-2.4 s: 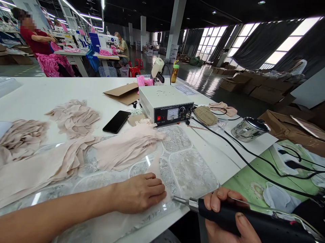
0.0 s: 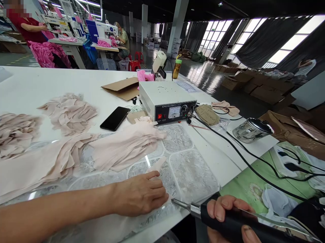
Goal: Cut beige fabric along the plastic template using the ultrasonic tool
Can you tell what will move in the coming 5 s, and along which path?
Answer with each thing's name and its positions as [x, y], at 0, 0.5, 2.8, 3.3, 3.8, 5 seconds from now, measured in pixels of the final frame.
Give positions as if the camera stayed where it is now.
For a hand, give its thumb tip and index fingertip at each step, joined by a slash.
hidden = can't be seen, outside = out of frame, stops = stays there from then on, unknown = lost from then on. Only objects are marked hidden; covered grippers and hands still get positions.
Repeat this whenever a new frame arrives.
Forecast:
sheer beige fabric piece: [124, 222] [124, 222] [123, 224] [125, 224] [125, 225] [159, 184]
left hand: [162, 198]/[167, 199] [163, 202]/[167, 203] [163, 201]/[169, 200] [163, 201]/[169, 200] [163, 201]/[170, 201] [161, 209]/[172, 205]

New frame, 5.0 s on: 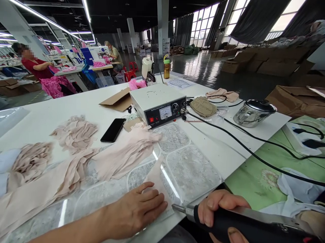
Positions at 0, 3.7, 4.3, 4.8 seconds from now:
sheer beige fabric piece: [155, 186] [157, 207] stops
left hand: [157, 210]/[169, 205] [153, 204]/[164, 194] stops

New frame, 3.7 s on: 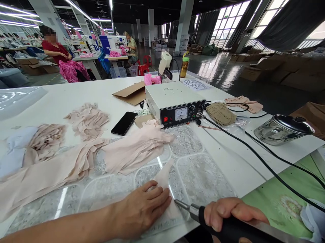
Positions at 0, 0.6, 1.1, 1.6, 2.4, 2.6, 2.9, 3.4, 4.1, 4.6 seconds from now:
black handheld ultrasonic tool: hidden hidden [242, 220] outside [259, 222] [257, 219] [255, 218] [256, 238] [249, 227] [251, 233]
sheer beige fabric piece: [165, 213] [165, 213] [164, 213] [161, 227] [141, 222] [140, 219] [140, 221] [140, 227] [141, 226] [143, 224]
left hand: [161, 209]/[173, 200] [161, 208]/[172, 200] [160, 210]/[172, 200] [158, 223]/[171, 213] [151, 202]/[164, 199] [155, 195]/[168, 192] [155, 201]/[166, 198] [156, 207]/[164, 205] [155, 206]/[164, 203] [154, 204]/[164, 203]

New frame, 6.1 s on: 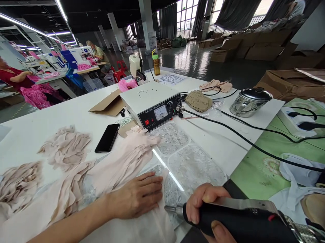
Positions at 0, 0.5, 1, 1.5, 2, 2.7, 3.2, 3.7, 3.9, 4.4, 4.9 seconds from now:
black handheld ultrasonic tool: [238, 221] [238, 232] [227, 231] [232, 197] [230, 191] [215, 187] [218, 188] [219, 202] [221, 202] [225, 203] [226, 203]
sheer beige fabric piece: [142, 227] [144, 230] [143, 227] [142, 227] [142, 227] [136, 234] [136, 233] [136, 235] [137, 233] [137, 230] [140, 233]
left hand: [159, 205]/[163, 198] [163, 206]/[164, 197] [164, 208]/[158, 201] [163, 210]/[156, 202] [162, 210]/[156, 204] [163, 211]/[158, 205] [162, 213]/[158, 205] [162, 214]/[155, 205] [162, 214]/[156, 205] [160, 211]/[156, 204] [163, 211]/[156, 206]
right hand: [217, 217]/[209, 206] [221, 218]/[212, 217] [223, 233]/[209, 223] [198, 183]/[198, 174] [198, 177]/[197, 170] [196, 179]/[193, 174] [197, 182]/[196, 178] [207, 200]/[199, 191] [207, 198]/[200, 190] [205, 197]/[201, 191] [205, 195]/[200, 189]

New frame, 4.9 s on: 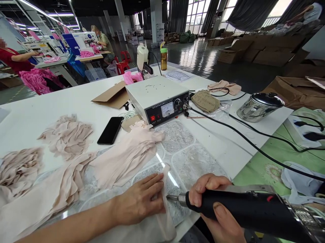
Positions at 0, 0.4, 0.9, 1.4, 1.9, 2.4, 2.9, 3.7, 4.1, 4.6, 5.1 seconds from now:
black handheld ultrasonic tool: [242, 208] [243, 209] [239, 205] [238, 204] [235, 203] [227, 207] [226, 206] [224, 204] [223, 204] [224, 202] [223, 199]
sheer beige fabric piece: [142, 227] [141, 227] [140, 227] [140, 226] [139, 229] stops
left hand: [166, 207]/[159, 202] [167, 206]/[161, 200] [166, 207]/[160, 200] [165, 210]/[159, 202] [166, 211]/[159, 203] stops
right hand: [218, 197]/[212, 190] [223, 199]/[215, 192] [216, 194]/[210, 187] [216, 192]/[210, 186] [219, 195]/[211, 187] [220, 204]/[211, 194] [217, 204]/[210, 194] [215, 200]/[208, 191] [211, 202]/[204, 194] [211, 199]/[206, 192] [207, 192]/[204, 187]

